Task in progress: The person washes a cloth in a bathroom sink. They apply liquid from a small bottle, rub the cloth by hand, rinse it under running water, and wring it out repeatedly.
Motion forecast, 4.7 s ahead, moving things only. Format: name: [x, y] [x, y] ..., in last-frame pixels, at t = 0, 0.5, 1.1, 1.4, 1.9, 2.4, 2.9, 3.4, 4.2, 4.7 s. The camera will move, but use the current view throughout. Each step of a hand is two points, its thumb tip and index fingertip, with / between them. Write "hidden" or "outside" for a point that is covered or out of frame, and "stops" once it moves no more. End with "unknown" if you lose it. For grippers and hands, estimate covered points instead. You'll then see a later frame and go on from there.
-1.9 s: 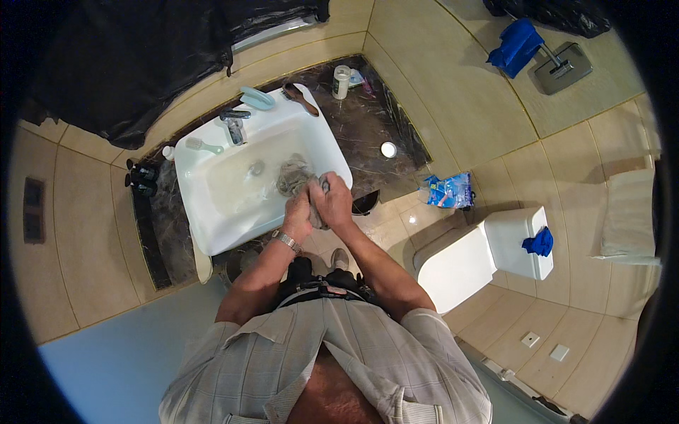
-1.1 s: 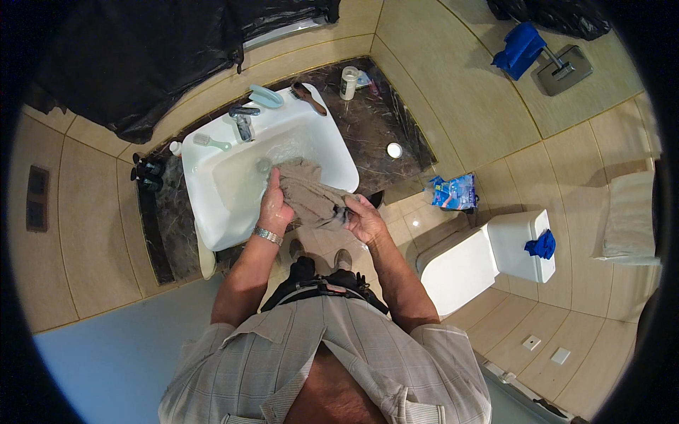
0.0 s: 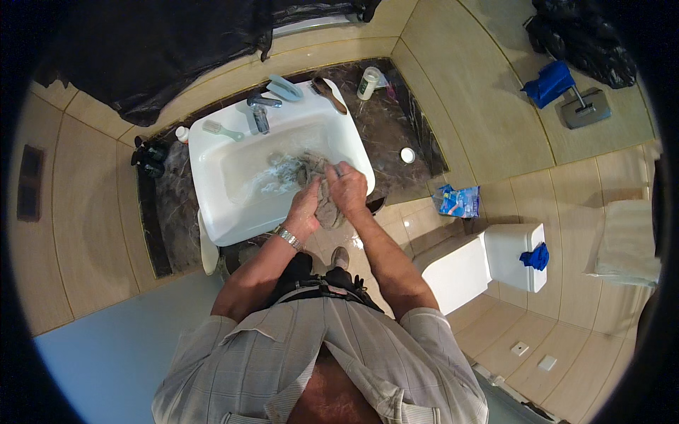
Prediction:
wet grey-beige cloth: [320, 189] [302, 169] [294, 164] [303, 179] [272, 174] [275, 163] [285, 172] [284, 185] [317, 142] [323, 142]
left hand: [314, 176]/[324, 179] [306, 174]/[317, 170] [291, 168]/[300, 177] [299, 165]/[309, 168] [265, 151]/[275, 141] [243, 142]/[253, 134] [254, 155]/[264, 148] [259, 171]/[268, 166] [281, 182]/[287, 162] [283, 179]/[273, 175]
right hand: [325, 169]/[331, 172] [287, 185]/[298, 185] [281, 181]/[293, 186] [317, 164]/[315, 172] [292, 188]/[289, 159] [303, 170]/[294, 157] [317, 141]/[301, 146] [309, 146]/[311, 152] [356, 117]/[346, 104] [347, 112]/[333, 99]

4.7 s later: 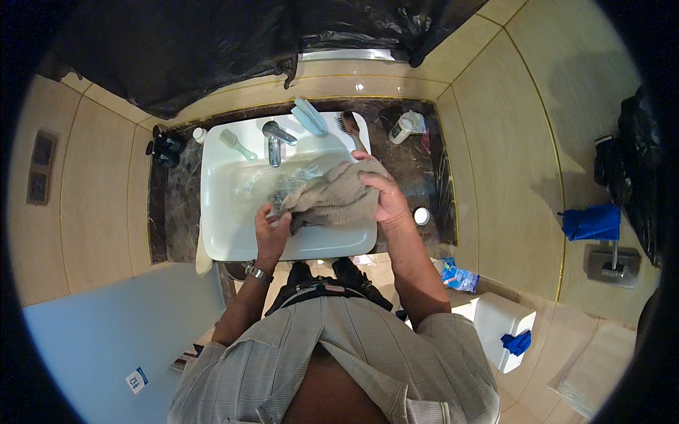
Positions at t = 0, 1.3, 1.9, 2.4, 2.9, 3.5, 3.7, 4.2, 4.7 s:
wet grey-beige cloth: [334, 194] [293, 249] [275, 270] [264, 290] stops
small translucent bottle with green label: [403, 128] [406, 129] [365, 175] [279, 281] [271, 288] [269, 291] [269, 290] [269, 298] [278, 281]
left hand: [288, 215]/[280, 206] [244, 258]/[275, 237] [232, 296]/[254, 276] [230, 296]/[248, 281] [233, 291]/[250, 278] stops
right hand: [364, 178]/[355, 155] [392, 132]/[414, 123] [354, 193]/[363, 164] [291, 286]/[268, 271] [284, 288]/[259, 280] [285, 289]/[257, 283] [285, 291]/[257, 283] [282, 295]/[256, 289] [293, 281]/[267, 273]

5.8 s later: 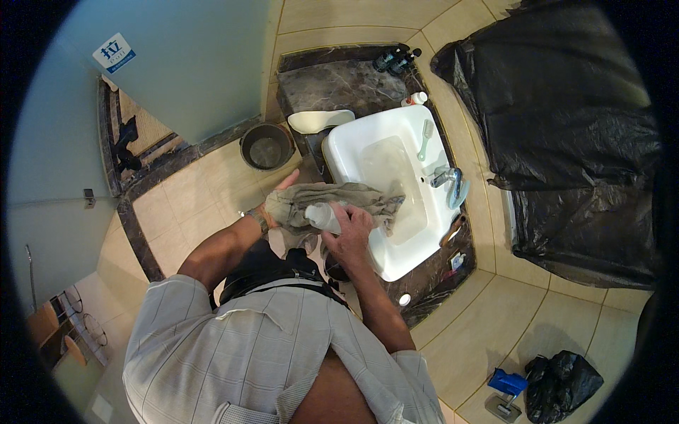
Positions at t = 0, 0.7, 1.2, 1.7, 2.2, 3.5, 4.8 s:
wet grey-beige cloth: [320, 199] [324, 204] [336, 205] [337, 204] [338, 203] [336, 214] [360, 210]
small translucent bottle with green label: [325, 217] [352, 221] [456, 273] [446, 276] stops
left hand: [296, 170]/[327, 184] [298, 169]/[330, 186] [288, 170]/[320, 189] [286, 177]/[314, 190] [284, 182]/[315, 192] [298, 187]/[331, 204] [313, 194]/[331, 204]
right hand: [328, 231]/[336, 204] [338, 233]/[357, 209] [436, 265]/[451, 267] [433, 268]/[442, 273] [412, 279]/[421, 284] [325, 195]/[338, 181] [321, 237]/[330, 223]

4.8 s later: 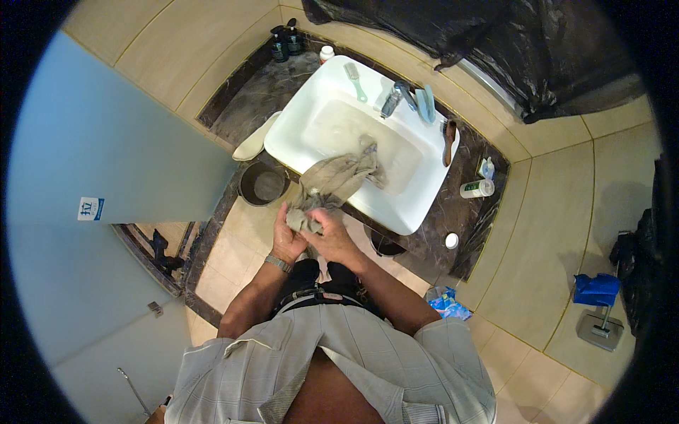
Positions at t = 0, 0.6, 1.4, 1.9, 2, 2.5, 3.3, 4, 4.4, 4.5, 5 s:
left hand: [283, 201]/[305, 199] [311, 199]/[326, 200] [319, 197]/[328, 192] [317, 190]/[325, 191] [319, 190]/[325, 195] [318, 183]/[314, 199] [316, 189]/[319, 198] [319, 191]/[320, 202] [316, 195]/[324, 196] stops
right hand: [301, 233]/[305, 216] [309, 195]/[322, 194] [326, 195]/[341, 200] [326, 195]/[337, 189] [326, 195]/[337, 189] [327, 194]/[338, 191] [329, 194]/[339, 191] [333, 198]/[343, 194] [342, 194]/[352, 190] [347, 190]/[355, 188] [301, 194]/[311, 195]

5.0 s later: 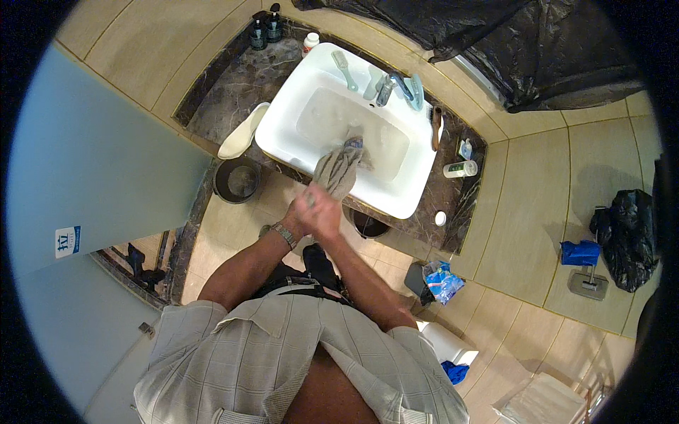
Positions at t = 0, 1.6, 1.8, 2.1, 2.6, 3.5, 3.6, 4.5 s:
wet grey-beige cloth: [334, 176] [365, 143] [363, 163] [378, 152] [401, 155] [357, 140] [347, 136] [331, 106]
left hand: [308, 190]/[323, 189] [326, 131]/[336, 133] [357, 130]/[366, 137] [376, 112]/[385, 123] [416, 118]/[416, 123] [365, 144]/[366, 139] [360, 148]/[362, 137] [323, 77]/[343, 83]
right hand: [303, 190]/[311, 190] [344, 141]/[346, 150] [377, 131]/[377, 139] [397, 160]/[393, 158] [403, 167]/[403, 151] [354, 134]/[361, 132] [343, 133]/[351, 130] [389, 85]/[382, 88]

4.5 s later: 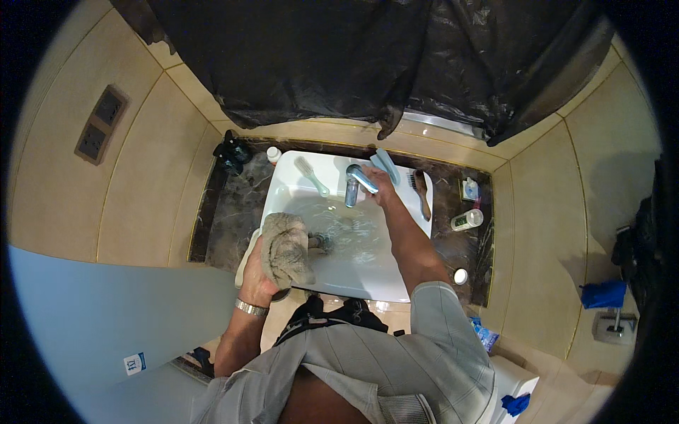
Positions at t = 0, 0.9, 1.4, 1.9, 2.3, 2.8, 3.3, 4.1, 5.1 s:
wet grey-beige cloth: [289, 250] [292, 248] [288, 253] [290, 255] [283, 258] [300, 259] [323, 266] [310, 259] [303, 265]
left hand: [273, 226]/[292, 223] [271, 227]/[291, 220] [268, 236]/[288, 229] [269, 237]/[286, 234] [266, 257]/[279, 248] [281, 249]/[293, 248] [299, 255]/[317, 251] [301, 252]/[316, 250] [291, 253]/[306, 249]
right hand: [362, 167]/[358, 172] [350, 166]/[351, 171] [375, 189]/[371, 193] [288, 255]/[298, 248] [238, 286]/[251, 275] [273, 277]/[283, 274] [333, 234]/[333, 235] [272, 276]/[287, 277] [272, 294]/[281, 280]

